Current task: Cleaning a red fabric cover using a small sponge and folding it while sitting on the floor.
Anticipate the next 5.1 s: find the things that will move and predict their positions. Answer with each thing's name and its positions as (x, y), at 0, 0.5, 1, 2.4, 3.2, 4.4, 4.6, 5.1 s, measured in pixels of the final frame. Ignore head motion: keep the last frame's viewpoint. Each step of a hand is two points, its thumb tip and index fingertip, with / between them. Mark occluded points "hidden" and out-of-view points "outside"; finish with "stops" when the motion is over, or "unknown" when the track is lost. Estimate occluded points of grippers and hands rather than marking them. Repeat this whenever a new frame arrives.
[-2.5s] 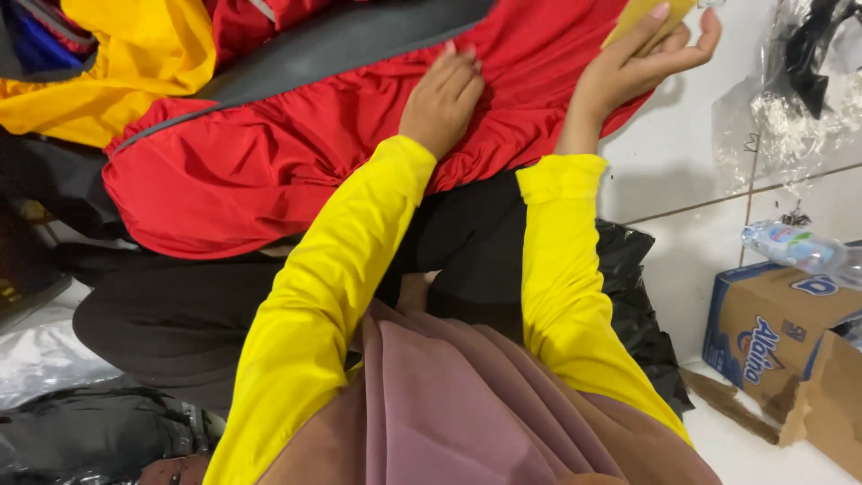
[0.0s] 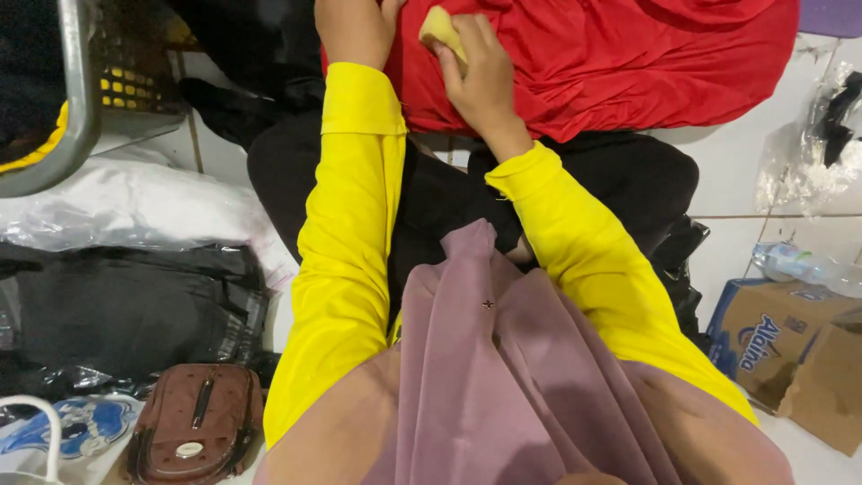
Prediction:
red fabric cover with grey trim: (566, 61) (570, 57) (565, 68) (596, 70) (717, 71) (698, 97) (577, 35) (646, 21)
small yellow sponge: (442, 31) (522, 64) (466, 80) (663, 66) (687, 48) outside (789, 33) (807, 148)
right hand: (446, 41)/(454, 26) (523, 69)/(531, 73) (465, 89)/(482, 81) (670, 67)/(690, 43) (686, 67)/(708, 52) (845, 107)/(854, 110) (811, 33)/(839, 45) (805, 115)/(816, 137)

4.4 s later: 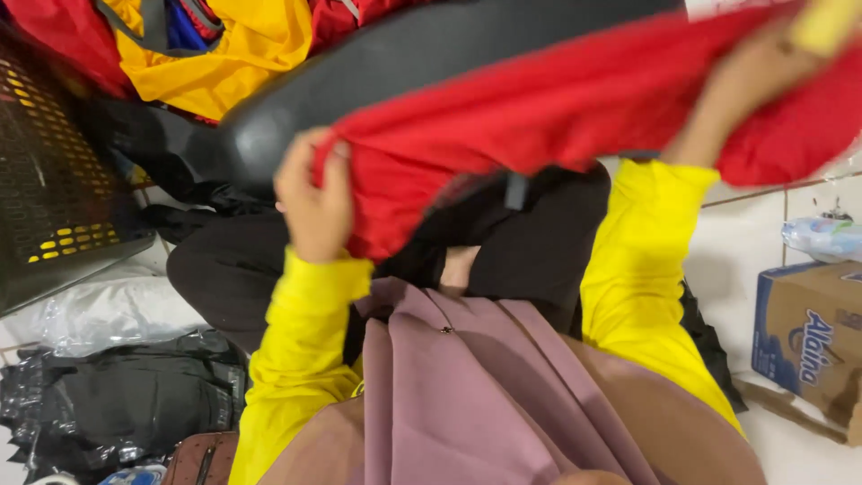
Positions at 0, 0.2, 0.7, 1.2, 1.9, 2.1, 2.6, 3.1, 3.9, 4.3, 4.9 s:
red fabric cover with grey trim: (566, 108) (479, 72) (468, 63) (473, 75) (461, 84) (461, 73) (432, 63) (438, 67) stops
small yellow sponge: (824, 24) (689, 3) (725, 121) (707, 73) (746, 140) (690, 110) (651, 64) (635, 38) (566, 58) (670, 20) (614, 37)
left hand: (335, 147)/(342, 139) (284, 115)/(236, 88) (384, 138)/(384, 119) (333, 138)/(346, 133) (466, 160)/(479, 122) (458, 136)/(468, 108) (459, 147)/(452, 96) (531, 150)/(552, 106) (526, 148)/(536, 118) (520, 145)/(535, 112) (521, 142)/(536, 111)
right hand: (804, 53)/(819, 52) outside (702, 90)/(739, 105) (699, 93)/(730, 70) (700, 133)/(765, 128) (656, 101)/(711, 99) (629, 65)/(665, 49) (601, 23)/(647, 23) (549, 60)/(584, 39) (652, 14)/(673, 11) (593, 34)/(627, 23)

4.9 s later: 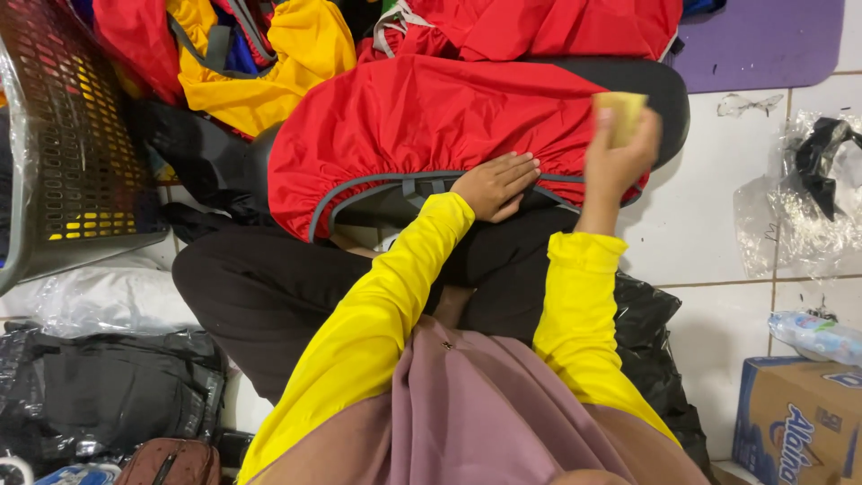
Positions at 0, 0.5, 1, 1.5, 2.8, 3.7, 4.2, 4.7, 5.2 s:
red fabric cover with grey trim: (455, 121) (457, 118) (454, 117) (453, 117) (408, 127) (441, 126) (427, 128) (447, 127) (444, 125)
small yellow sponge: (620, 116) (607, 96) (607, 83) (526, 68) (445, 118) (397, 125) (351, 131) (292, 164) (358, 153)
left hand: (525, 195)/(542, 170) (510, 198)/(541, 174) (456, 190)/(467, 168) (461, 191)/(469, 169) (373, 205)/(384, 172) (418, 216)/(430, 177) (401, 223)/(422, 183) (420, 214)/(423, 183) (404, 216)/(415, 181)
right hand: (602, 111)/(633, 107) (604, 91)/(615, 104) (582, 85)/(601, 94) (509, 77)/(534, 85) (434, 121)/(460, 122) (394, 121)/(413, 115) (351, 122)/(367, 118) (286, 164)/(312, 154) (354, 156)/(378, 150)

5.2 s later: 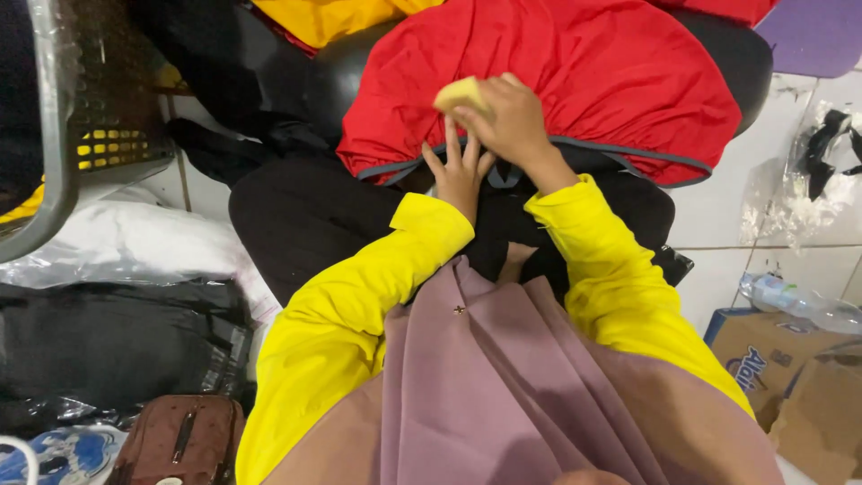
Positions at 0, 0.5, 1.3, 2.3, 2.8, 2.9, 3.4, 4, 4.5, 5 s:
red fabric cover with grey trim: (545, 74) (551, 72) (578, 79) (577, 93) (556, 100) (556, 98) (508, 89) (524, 86) (508, 80) (552, 70)
small yellow sponge: (462, 97) (530, 114) (719, 115) (739, 146) (719, 167) (742, 162) (524, 133) (561, 127) (557, 131) (553, 135)
left hand: (476, 170)/(498, 134) (503, 187)/(537, 142) (527, 203)/(551, 143) (595, 167)/(618, 158) (610, 167)/(622, 158) (613, 167)/(638, 144) (587, 160)/(598, 145) (575, 192)/(583, 190) (659, 51)/outside unknown
right hand: (460, 101)/(482, 96) (529, 125)/(549, 122) (708, 111)/(714, 121) (728, 148)/(735, 155) (719, 163)/(720, 163) (736, 155)/(746, 152) (521, 136)/(536, 125) (561, 131)/(552, 122) (548, 153)/(539, 137) (553, 140)/(547, 137)

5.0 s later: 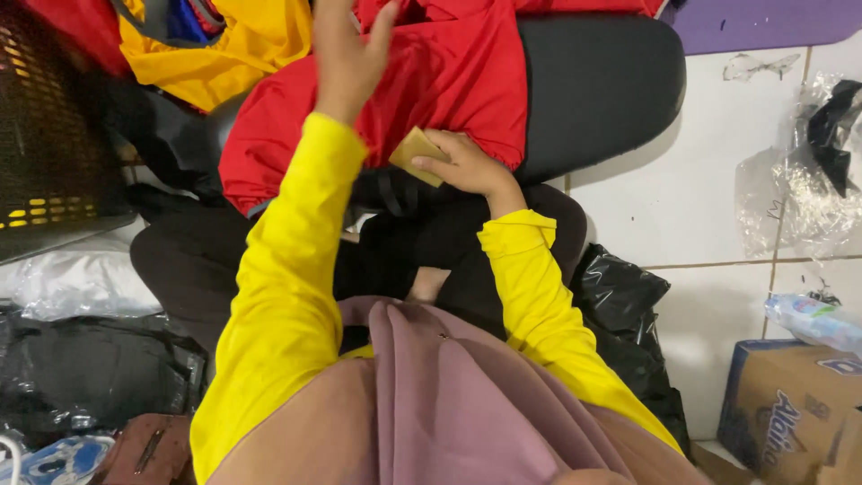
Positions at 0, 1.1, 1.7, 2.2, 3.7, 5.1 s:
red fabric cover with grey trim: (397, 94) (400, 120) (414, 113) (413, 107) (420, 99) (407, 103)
small yellow sponge: (419, 155) (446, 134) (411, 157) (417, 153) hidden (586, 90)
right hand: (412, 159)/(419, 157) (434, 133)/(428, 125) (407, 162)/(405, 152) (412, 155)/(418, 156) unknown

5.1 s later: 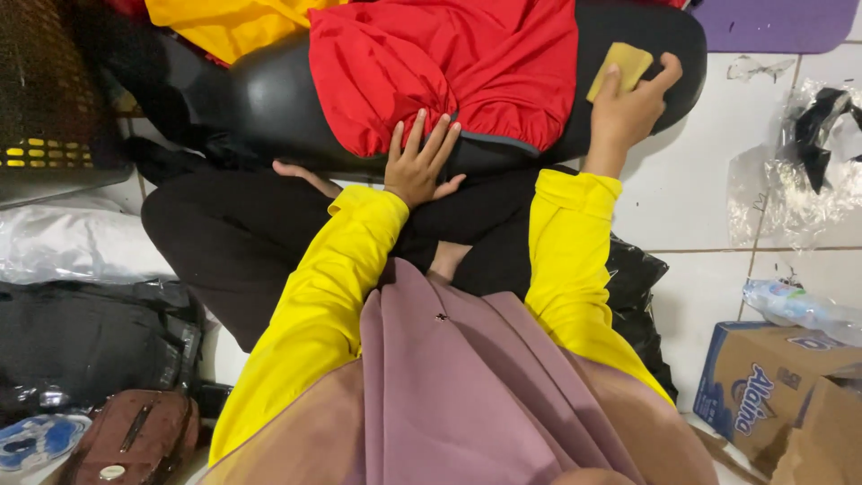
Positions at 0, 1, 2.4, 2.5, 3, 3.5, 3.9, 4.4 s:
red fabric cover with grey trim: (444, 70) (440, 63) (407, 66) (407, 71) (425, 58) (425, 84) (422, 65) (420, 73)
small yellow sponge: (620, 71) (630, 86) (630, 86) (630, 86) (630, 86) (627, 65) (424, 127) (432, 95)
left hand: (466, 172)/(457, 127) (505, 141)/(506, 123) outside (479, 90)/(482, 53) (468, 149)/(466, 119) (435, 152)/(428, 145) (441, 154)/(435, 89) (443, 158)/(429, 97)
right hand: (620, 67)/(657, 60) (507, 107)/(530, 75) (433, 151)/(436, 112) (462, 134)/(452, 117) (481, 109)/(520, 71) (603, 67)/(611, 63) (428, 137)/(421, 136) (430, 104)/(423, 93)

